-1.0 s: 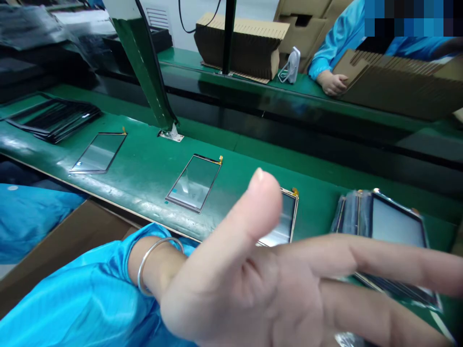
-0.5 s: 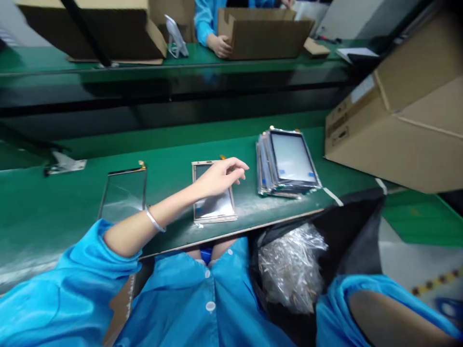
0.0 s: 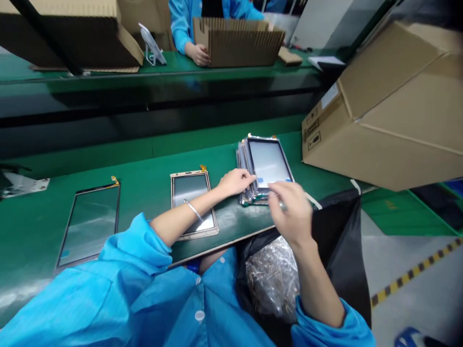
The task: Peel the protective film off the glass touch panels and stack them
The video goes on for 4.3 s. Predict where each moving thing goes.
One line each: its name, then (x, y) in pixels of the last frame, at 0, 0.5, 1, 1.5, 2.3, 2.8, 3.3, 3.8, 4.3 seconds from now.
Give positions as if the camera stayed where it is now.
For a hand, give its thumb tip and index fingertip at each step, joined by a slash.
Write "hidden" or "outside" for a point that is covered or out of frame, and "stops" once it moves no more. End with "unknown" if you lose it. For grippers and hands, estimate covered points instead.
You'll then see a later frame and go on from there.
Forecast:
glass touch panel: (269, 163) (269, 163) (268, 164) (268, 164) (271, 162) (226, 165) (202, 187) (190, 234) (200, 247)
clear protective film: (269, 163) (269, 163) (268, 164) (268, 164) (271, 162) (226, 165) (202, 187) (317, 157) (284, 216)
left hand: (255, 177)/(250, 186) (255, 179)/(253, 180) (255, 181)/(254, 182) (255, 181)/(252, 179) (266, 180)/(264, 167) (192, 159)/(217, 162) (156, 199)/(187, 189) (160, 260)/(174, 242) (173, 272)/(185, 260)
right hand: (265, 199)/(263, 191) (253, 192)/(256, 191) (248, 189)/(257, 190) (253, 183)/(255, 184) (291, 158)/(296, 173) (210, 215)/(200, 197) (186, 245)/(174, 246) (372, 154)/(370, 170) (241, 214)/(239, 223)

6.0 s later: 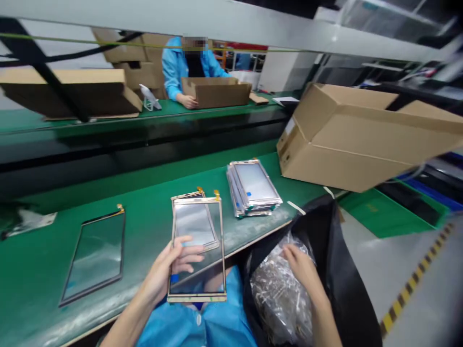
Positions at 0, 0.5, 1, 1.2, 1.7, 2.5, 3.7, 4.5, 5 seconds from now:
glass touch panel: (198, 249) (183, 294) (164, 327) (163, 334) (160, 332) (156, 330) (154, 331) (148, 330) (160, 307)
left hand: (188, 243)/(192, 242) (170, 279)/(183, 282) (160, 306)/(169, 315) (160, 311)/(168, 323) (158, 303)/(165, 318) (158, 297)/(162, 313) (156, 306)/(162, 319) (156, 303)/(162, 318) (162, 276)/(169, 285)
right hand: (276, 245)/(275, 251) (222, 237)/(221, 251) (195, 255)/(195, 261) (196, 258)/(198, 266) (203, 253)/(201, 257) (208, 254)/(206, 258) (202, 261)/(199, 266) (197, 253)/(194, 257) (209, 275)/(210, 283)

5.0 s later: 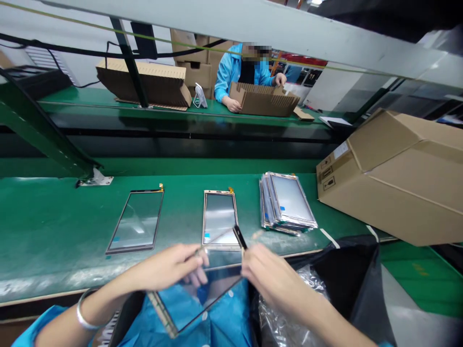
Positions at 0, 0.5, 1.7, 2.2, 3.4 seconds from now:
glass touch panel: (199, 280) (196, 215) (201, 237) (189, 227) (169, 226)
left hand: (205, 254)/(207, 264) (187, 217)/(188, 201) (184, 233)/(195, 219) (183, 242)/(183, 220) (167, 245)/(159, 224)

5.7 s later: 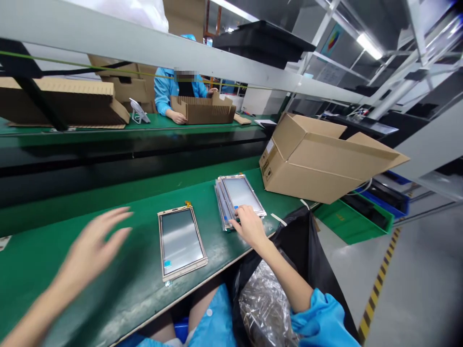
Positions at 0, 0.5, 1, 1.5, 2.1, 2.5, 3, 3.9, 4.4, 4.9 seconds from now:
glass touch panel: (242, 195) (242, 195) (239, 194) (222, 196) (200, 221) (188, 227) (199, 214) (197, 277) (138, 285) (151, 262)
clear protective film: (242, 195) (242, 195) (239, 194) (222, 196) (200, 221) (188, 227) (199, 212) (216, 239) (183, 281) (362, 274)
left hand: (161, 224)/(161, 214) (224, 227)/(232, 211) (227, 232)/(232, 213) (220, 202)/(232, 200) (170, 214)/(197, 211) (160, 220)/(182, 213) (201, 236)/(194, 214) (188, 286)/(186, 283) (152, 294)/(147, 263) (134, 262)/(136, 246)
right hand: (232, 219)/(234, 216) (237, 211)/(236, 215) (230, 206)/(231, 207) (226, 204)/(230, 210) (197, 264)/(188, 264) (197, 269)/(190, 261) (204, 229)/(203, 236) (231, 213)/(232, 225) (216, 263)/(216, 274) (360, 272)/(341, 275)

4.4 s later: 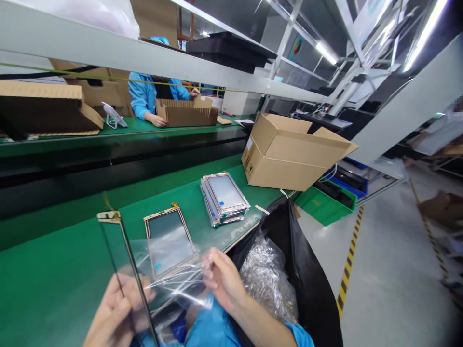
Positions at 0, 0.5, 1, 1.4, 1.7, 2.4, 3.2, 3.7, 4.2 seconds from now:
glass touch panel: (129, 284) (145, 264) (186, 295) (165, 313) (154, 326) outside outside outside (123, 268)
clear protective film: (175, 276) (330, 245) hidden hidden hidden hidden hidden hidden hidden
left hand: (145, 291)/(137, 265) (122, 269)/(124, 252) (178, 295)/(183, 271) (163, 316)/(176, 287) (158, 325)/(174, 295) (155, 344)/(175, 310) (146, 346)/(170, 310) (151, 340)/(172, 304) (132, 267)/(133, 248)
right hand: (206, 254)/(207, 265) (328, 244)/(315, 250) (241, 237)/(231, 251) (209, 249)/(212, 265) (204, 248)/(204, 259) (191, 262)/(189, 270) (189, 262)/(183, 263) (190, 271)/(192, 280) (272, 276)/(275, 288)

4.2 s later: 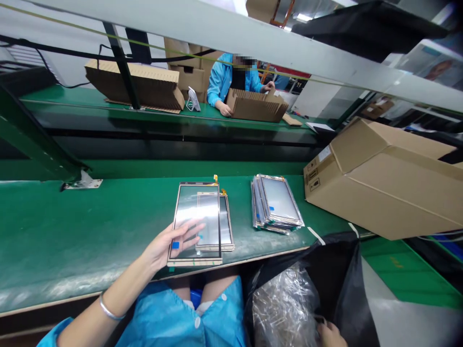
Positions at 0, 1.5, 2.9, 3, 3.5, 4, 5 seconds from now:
glass touch panel: (196, 224) (201, 225) outside stops
glass touch panel: (215, 221) (215, 221) (215, 221) (215, 221) (218, 218) (204, 254) (192, 286)
left hand: (190, 225)/(190, 210) (194, 238)/(196, 218) (121, 221)/(125, 215) (162, 225)/(163, 216) (216, 215)/(212, 205) (200, 254)/(209, 247) (185, 291)/(196, 287)
right hand: (319, 312)/(315, 325) (256, 263)/(255, 261) (231, 238)/(230, 229) (227, 236)/(227, 225) (228, 236)/(229, 223) (244, 210)/(233, 225) (225, 240)/(222, 244)

